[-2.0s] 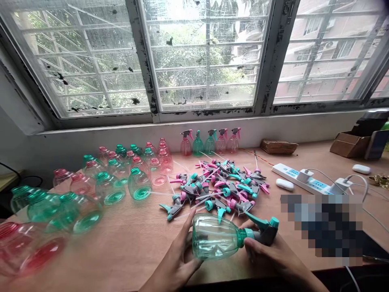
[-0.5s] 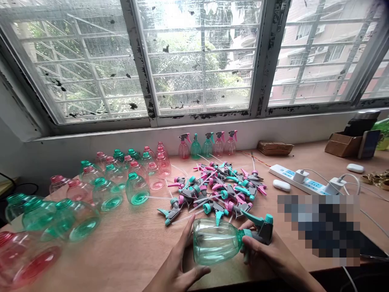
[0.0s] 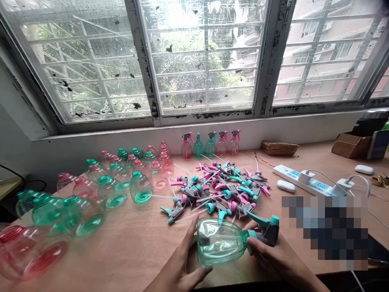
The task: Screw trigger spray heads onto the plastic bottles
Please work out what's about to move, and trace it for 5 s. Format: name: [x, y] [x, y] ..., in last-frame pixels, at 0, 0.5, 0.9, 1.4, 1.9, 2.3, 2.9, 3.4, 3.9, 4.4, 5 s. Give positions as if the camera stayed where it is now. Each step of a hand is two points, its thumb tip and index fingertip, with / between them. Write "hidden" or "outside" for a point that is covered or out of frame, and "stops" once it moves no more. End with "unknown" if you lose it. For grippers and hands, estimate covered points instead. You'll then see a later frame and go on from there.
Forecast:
left hand: [209, 267]/[198, 214] [210, 271]/[199, 215] [216, 280]/[207, 219] [213, 280]/[205, 219] [208, 270]/[199, 217] [209, 274]/[202, 218] [208, 272]/[199, 217] [212, 277]/[205, 220] [212, 273]/[202, 217] [214, 278]/[197, 215] [213, 273]/[202, 217]

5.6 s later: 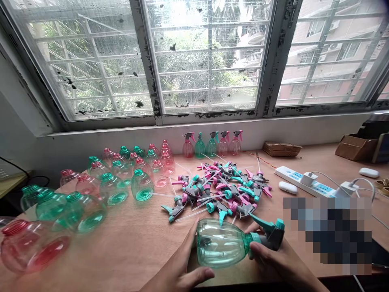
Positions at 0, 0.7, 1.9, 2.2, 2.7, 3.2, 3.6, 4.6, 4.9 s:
left hand: [214, 274]/[206, 218] [210, 269]/[200, 216] [212, 270]/[200, 215] [211, 272]/[203, 219] [212, 273]/[202, 216] [211, 272]/[200, 215] [212, 274]/[201, 216] [211, 280]/[199, 216] [209, 275]/[202, 218]

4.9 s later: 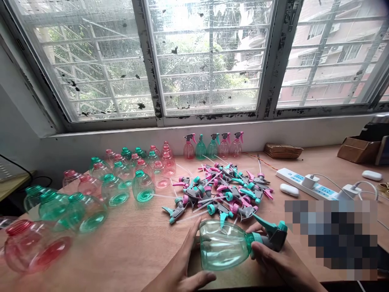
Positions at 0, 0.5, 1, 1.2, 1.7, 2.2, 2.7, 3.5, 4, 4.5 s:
left hand: [209, 277]/[202, 220] [211, 279]/[204, 221] [214, 281]/[202, 218] [212, 281]/[206, 223] [211, 279]/[204, 220] [213, 282]/[201, 217] [212, 284]/[200, 217] [210, 286]/[205, 223] [213, 280]/[207, 223] [208, 279]/[202, 220]

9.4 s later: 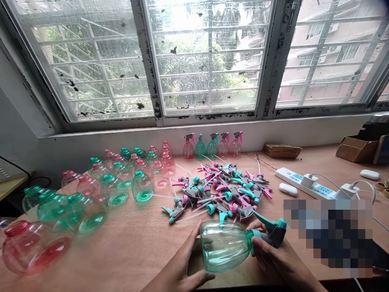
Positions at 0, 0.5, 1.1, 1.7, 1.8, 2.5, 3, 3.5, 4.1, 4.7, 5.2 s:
left hand: [212, 277]/[208, 223] [211, 280]/[202, 219] [211, 283]/[208, 223] [211, 285]/[208, 225] [211, 286]/[208, 225] [210, 284]/[207, 224] [212, 280]/[208, 226] [207, 278]/[202, 220] [209, 280]/[204, 220] [211, 281]/[202, 220] [209, 288]/[207, 225]

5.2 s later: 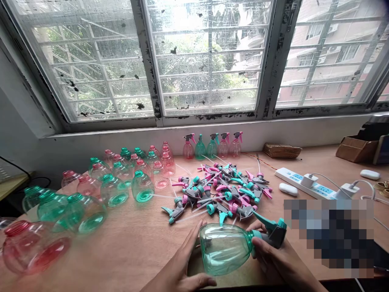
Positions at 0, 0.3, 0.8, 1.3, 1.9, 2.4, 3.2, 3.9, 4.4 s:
left hand: [210, 288]/[207, 225] [209, 284]/[203, 220] [207, 277]/[202, 220] [211, 280]/[206, 222] [211, 281]/[205, 221] [211, 283]/[205, 221] [211, 284]/[205, 221] [213, 281]/[205, 220] [211, 283]/[202, 217]

